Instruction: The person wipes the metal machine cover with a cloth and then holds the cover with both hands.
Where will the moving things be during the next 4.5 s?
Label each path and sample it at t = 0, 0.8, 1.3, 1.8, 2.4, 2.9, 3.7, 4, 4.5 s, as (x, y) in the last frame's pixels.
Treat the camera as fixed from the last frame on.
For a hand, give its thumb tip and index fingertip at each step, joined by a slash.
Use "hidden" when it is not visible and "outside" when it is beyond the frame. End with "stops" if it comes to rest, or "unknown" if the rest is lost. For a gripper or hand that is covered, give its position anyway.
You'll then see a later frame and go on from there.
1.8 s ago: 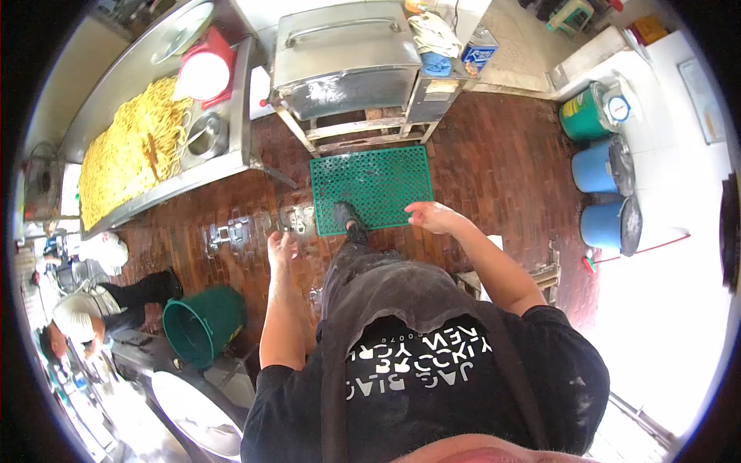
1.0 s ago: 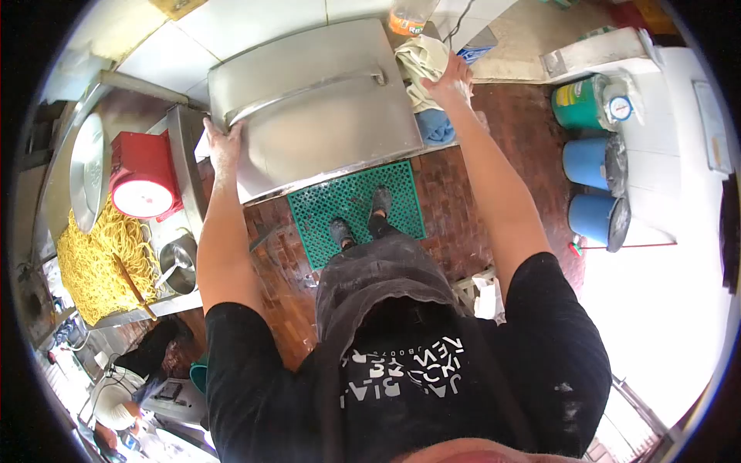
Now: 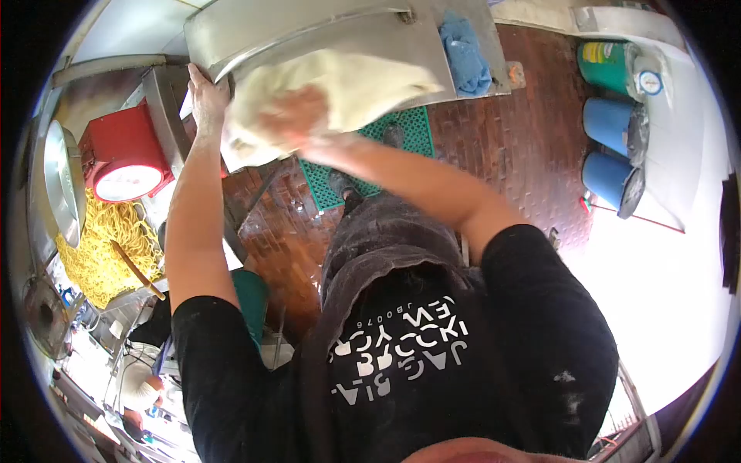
cream cloth: (324, 98) (346, 138) (297, 156) (288, 170) (324, 92) (590, 3) (463, 11) (471, 15) (471, 15)
right hand: (271, 125)/(272, 113) (363, 122)/(361, 113) (326, 127)/(321, 121) (313, 165)/(309, 161) (310, 104)/(323, 64) (594, 22)/(613, 12) (440, 31)/outside (403, 26)/outside (391, 0)/outside

